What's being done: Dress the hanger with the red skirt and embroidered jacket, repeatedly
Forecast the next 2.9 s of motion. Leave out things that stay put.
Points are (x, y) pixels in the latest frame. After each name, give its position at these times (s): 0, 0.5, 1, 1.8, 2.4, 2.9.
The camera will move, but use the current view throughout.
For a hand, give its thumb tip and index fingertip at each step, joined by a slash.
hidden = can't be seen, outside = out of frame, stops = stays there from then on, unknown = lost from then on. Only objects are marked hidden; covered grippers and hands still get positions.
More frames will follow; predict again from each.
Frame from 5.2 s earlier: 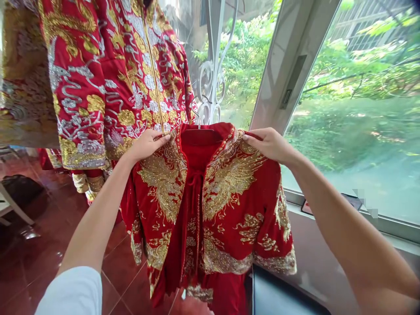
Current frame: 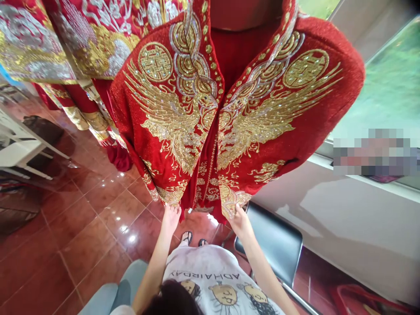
red jacket with gold phoenix embroidery: (220, 123) (218, 121) (213, 116) stops
left hand: (167, 202)/(172, 202) (176, 207)/(174, 202) (192, 210)/(187, 202) (202, 206)/(192, 193) (200, 206)/(191, 195) unknown
right hand: (236, 204)/(233, 203) (226, 209)/(228, 201) (209, 216)/(211, 204) (209, 212)/(210, 203) (205, 206)/(206, 197) (201, 211)/(204, 218)

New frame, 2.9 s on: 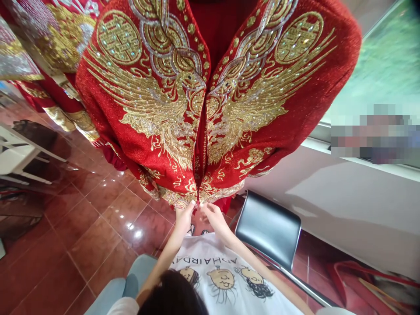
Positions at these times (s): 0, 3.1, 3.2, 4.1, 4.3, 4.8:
red jacket with gold phoenix embroidery: (205, 109) (205, 108) (204, 108) (205, 110) (205, 110) (204, 120)
right hand: (198, 206)/(201, 212) (199, 205)/(202, 203) (198, 208)/(200, 213) (196, 200)/(199, 204) (195, 201)/(198, 206) (195, 178)/(193, 185)

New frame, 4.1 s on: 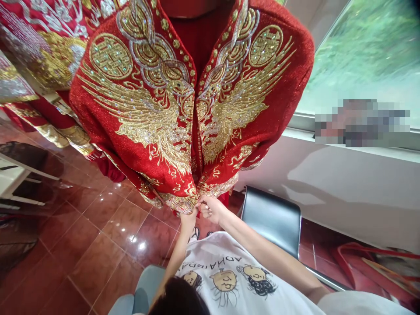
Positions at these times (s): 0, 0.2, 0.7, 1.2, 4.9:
red jacket with gold phoenix embroidery: (196, 114) (196, 113) (196, 122) (194, 123) (196, 132)
black padded chair: (271, 223) (271, 223) (271, 223) (271, 223) (185, 243)
left hand: (198, 204)/(193, 205) (198, 203)/(193, 202) (193, 197)/(192, 195) (188, 198)/(193, 199) (136, 246)/(137, 225)
right hand: (197, 201)/(201, 204) (197, 201)/(200, 206) (194, 178)/(193, 185) (190, 164)/(197, 174) (248, 204)/(241, 200)

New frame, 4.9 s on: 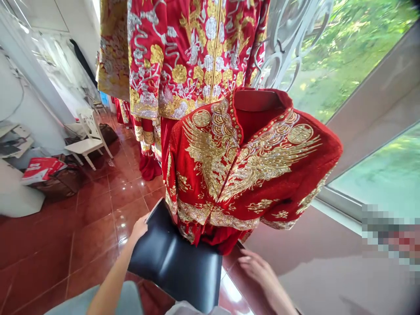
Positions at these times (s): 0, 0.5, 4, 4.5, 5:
red drawstring skirt: (210, 236) (210, 236) (251, 182) (244, 180) (244, 177)
black padded chair: (176, 261) (179, 243) hidden (207, 248) (207, 248)
left hand: (144, 230)/(151, 214) (154, 199)/(151, 192) unknown
right hand: (255, 253)/(249, 246) (317, 160)/(341, 143) (224, 157)/(224, 164) (232, 160)/(227, 170) (229, 160)/(229, 169)

